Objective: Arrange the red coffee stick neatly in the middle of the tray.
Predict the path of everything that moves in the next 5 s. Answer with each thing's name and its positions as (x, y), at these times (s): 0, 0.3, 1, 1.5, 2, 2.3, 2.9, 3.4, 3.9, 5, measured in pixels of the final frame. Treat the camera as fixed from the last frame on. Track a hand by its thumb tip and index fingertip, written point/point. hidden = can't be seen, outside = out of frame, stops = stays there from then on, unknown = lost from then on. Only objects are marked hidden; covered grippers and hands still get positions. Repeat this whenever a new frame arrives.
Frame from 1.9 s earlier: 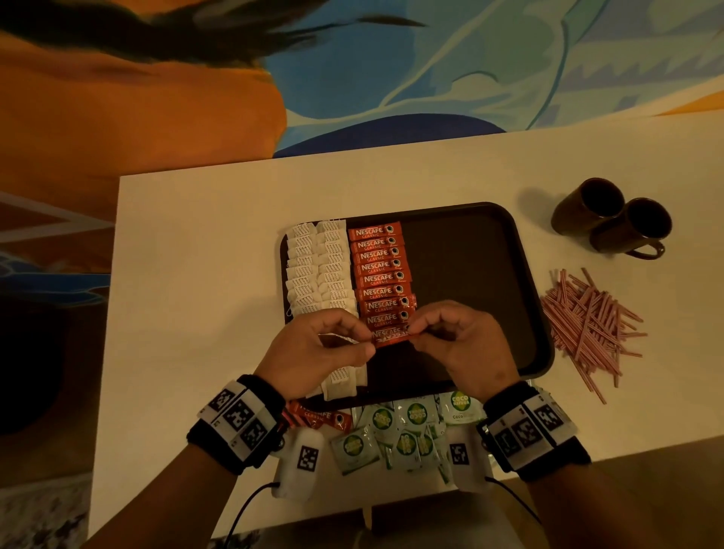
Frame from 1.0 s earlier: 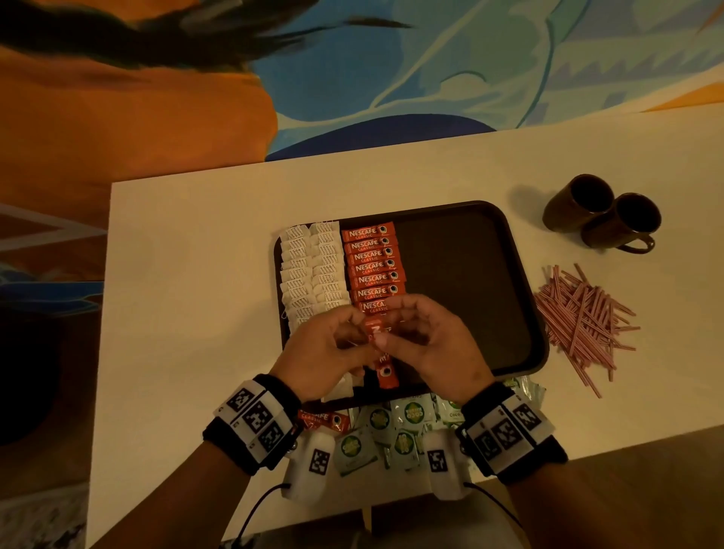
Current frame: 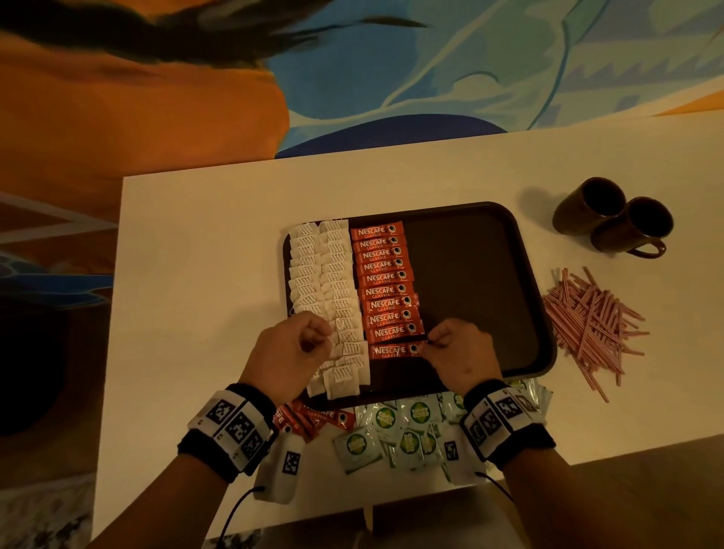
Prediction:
bunch of red coffee sticks: (312, 419) (312, 419) (275, 410) (262, 410) (246, 421) (229, 418) (203, 413) (198, 402) (192, 388) (194, 349)
left hand: (329, 345)/(331, 337) (287, 341)/(279, 331) (292, 428)/(285, 368) (284, 403)/(284, 370) (310, 415)/(288, 354) (297, 398)/(289, 358) (293, 396)/(272, 336) (272, 388)/(270, 338) (272, 378)/(246, 329) (278, 331)/(279, 321)
right hand: (419, 344)/(429, 335) (416, 340)/(430, 330) (414, 340)/(431, 328) (401, 345)/(426, 327) (402, 346)/(430, 327) (403, 347)/(429, 327) (401, 346)/(429, 325) (399, 344)/(429, 325) (400, 338)/(432, 323) (327, 341)/(328, 327)

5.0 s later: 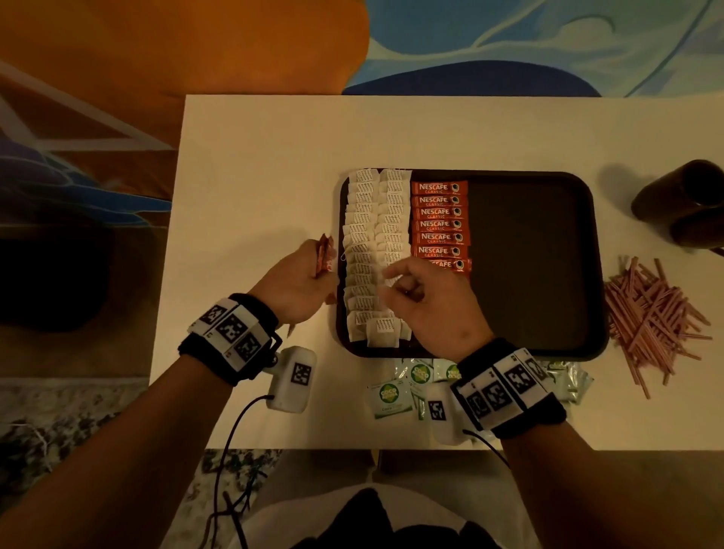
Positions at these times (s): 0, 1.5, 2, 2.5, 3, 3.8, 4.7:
bunch of red coffee sticks: (325, 256) (419, 256) (402, 254) (363, 259) (359, 266) (353, 269) (351, 266)
red Nescafe coffee stick: hidden (453, 285) (457, 283) (443, 333) (441, 331) (444, 322) (444, 322)
left hand: (332, 273)/(332, 263) (448, 275)/(446, 273) (431, 271)/(421, 275) (386, 268)/(376, 277) (381, 274)/(375, 283) (373, 275)/(362, 288) (371, 274)/(358, 287)
right hand: (382, 289)/(384, 276) (445, 285)/(448, 268) (473, 289)/(470, 276) (465, 327)/(475, 322) (445, 329)/(468, 312) (470, 287)/(481, 279) (482, 278)/(481, 267)

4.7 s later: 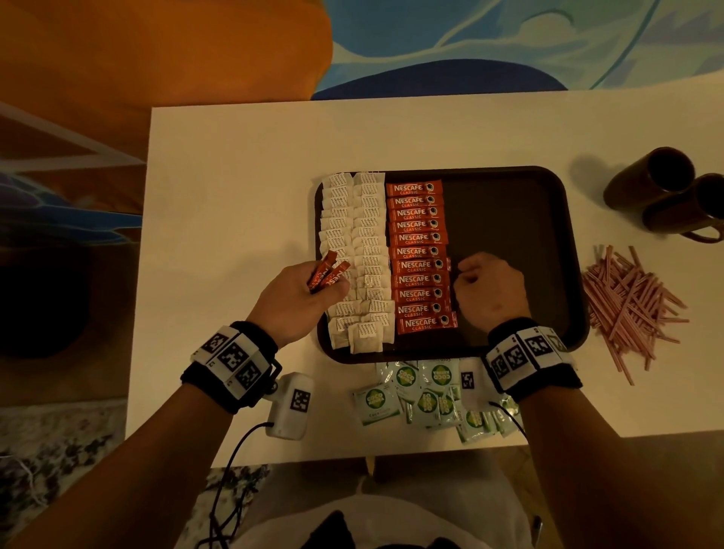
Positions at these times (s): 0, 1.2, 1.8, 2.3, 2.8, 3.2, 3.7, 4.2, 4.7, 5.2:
bunch of red coffee sticks: (327, 273) (328, 274) (326, 273) (324, 272) (323, 272) (336, 274) (353, 279) (389, 291) (387, 282) (379, 288)
left hand: (348, 279)/(336, 293) (347, 281)/(333, 297) (346, 279)/(335, 293) (342, 277)/(332, 289) (342, 278)/(329, 293) (357, 281)/(350, 291) (375, 288)/(356, 304) (415, 308)/(405, 321) (414, 298)/(413, 309) (406, 305)/(405, 313)
right hand: (461, 276)/(460, 265) (451, 239)/(456, 223) (453, 221)/(457, 206) (454, 202)/(456, 190) (443, 197)/(448, 178) (462, 286)/(463, 274) (458, 303)/(459, 297) (400, 292)/(406, 275) (424, 282)/(427, 270) (433, 281)/(437, 287)

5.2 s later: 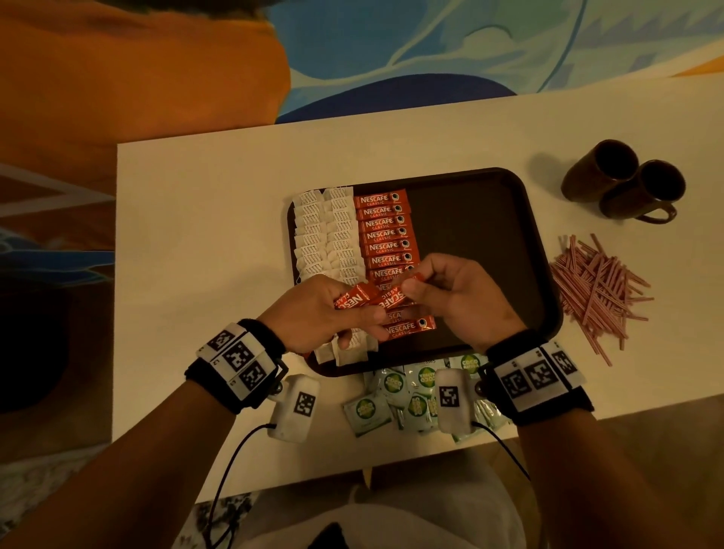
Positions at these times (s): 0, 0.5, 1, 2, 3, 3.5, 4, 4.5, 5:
bunch of red coffee sticks: (355, 298) (352, 259) (353, 258) (339, 280) (328, 295) (361, 304) (348, 293) (351, 269) (339, 270)
red Nescafe coffee stick: (396, 294) (382, 318) (382, 316) (388, 294) (404, 346) stops
red Nescafe coffee stick: hidden hidden hidden hidden hidden hidden (385, 300) (388, 292) (387, 280)
left hand: (382, 312)/(383, 319) (383, 266)/(380, 272) (381, 279)/(380, 271) (363, 298)/(358, 304) (354, 314)/(353, 316) (383, 314)/(388, 326) (375, 305)/(376, 312) (381, 290)/(379, 277) (367, 284)/(366, 286)
right hand: (406, 286)/(411, 291) (383, 291)/(381, 251) (377, 306)/(398, 225) (415, 297)/(410, 287) (423, 342)/(439, 319) (371, 299)/(368, 272) (399, 293)/(400, 266) (375, 275)/(386, 240) (419, 283)/(415, 289)

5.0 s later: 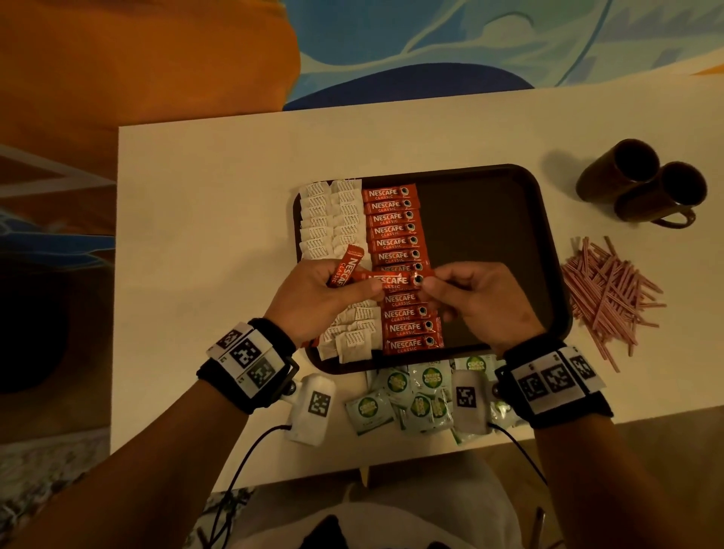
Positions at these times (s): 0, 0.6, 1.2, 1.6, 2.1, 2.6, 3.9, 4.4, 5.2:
bunch of red coffee sticks: (346, 267) (328, 278) (356, 287) hidden hidden hidden hidden hidden hidden
red Nescafe coffee stick: (396, 278) (410, 312) stops
red Nescafe coffee stick: hidden hidden hidden (391, 295) (387, 300) (374, 273) (410, 328) stops
red Nescafe coffee stick: hidden hidden hidden (307, 356) (305, 346) (304, 337) hidden (353, 318) (372, 282)
left hand: (375, 282)/(374, 284) (354, 287)/(358, 299) (376, 296)/(382, 307) (380, 304)/(384, 314) (394, 307)/(386, 310) (361, 263)/(365, 269) (356, 293)/(364, 304) (355, 281)/(383, 263) (359, 273)/(358, 281)
right hand: (428, 283)/(424, 288) (437, 308)/(438, 308) (419, 285)/(421, 279) (400, 281)/(401, 282) (395, 275)/(404, 250) (405, 288)/(405, 290) (432, 320)/(443, 327) (358, 324)/(363, 313) (393, 278)/(391, 283)

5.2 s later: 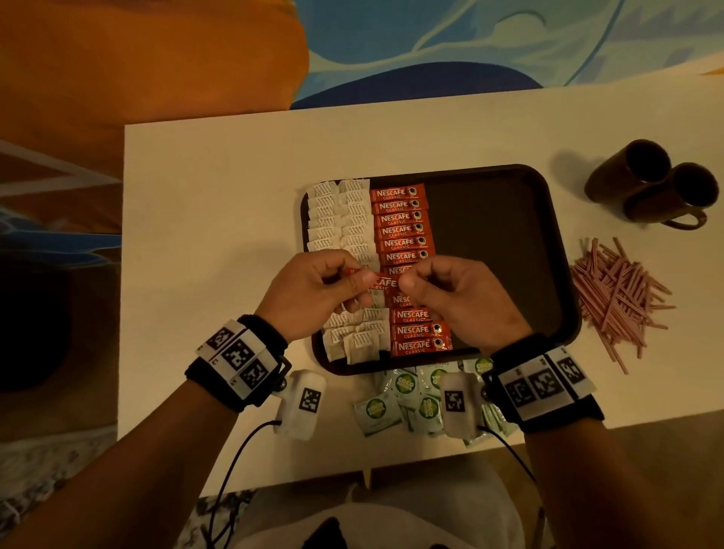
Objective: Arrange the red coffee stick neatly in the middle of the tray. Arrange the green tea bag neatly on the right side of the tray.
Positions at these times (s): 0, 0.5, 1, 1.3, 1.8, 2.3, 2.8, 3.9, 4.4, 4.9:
red Nescafe coffee stick: (382, 283) (391, 294) (419, 342) stops
green tea bag: (377, 412) (377, 412) (377, 412) (377, 412) (377, 412) (377, 412) (382, 408) (468, 372) (474, 353) (460, 309)
green tea bag: hidden hidden (482, 372) (482, 372) (482, 372) (482, 372) (483, 372) (522, 357) (530, 333) (523, 300)
left hand: (369, 274)/(368, 282) (390, 303)/(385, 313) (375, 331)/(373, 331) (349, 338)/(348, 334) (373, 378)/(370, 371) (393, 407)/(383, 392) (393, 427)/(379, 387) (458, 371)/(482, 354) (462, 350)/(476, 336) (444, 306)/(461, 292)
right hand: (404, 279)/(402, 285) (393, 291)/(394, 292) (445, 339)/(444, 336) (439, 346)/(456, 334) (484, 357)/(497, 353) (492, 370)/(508, 368) (488, 378)/(515, 352) (529, 363)/(541, 366) (556, 332)/(560, 333) (546, 299)/(552, 294)

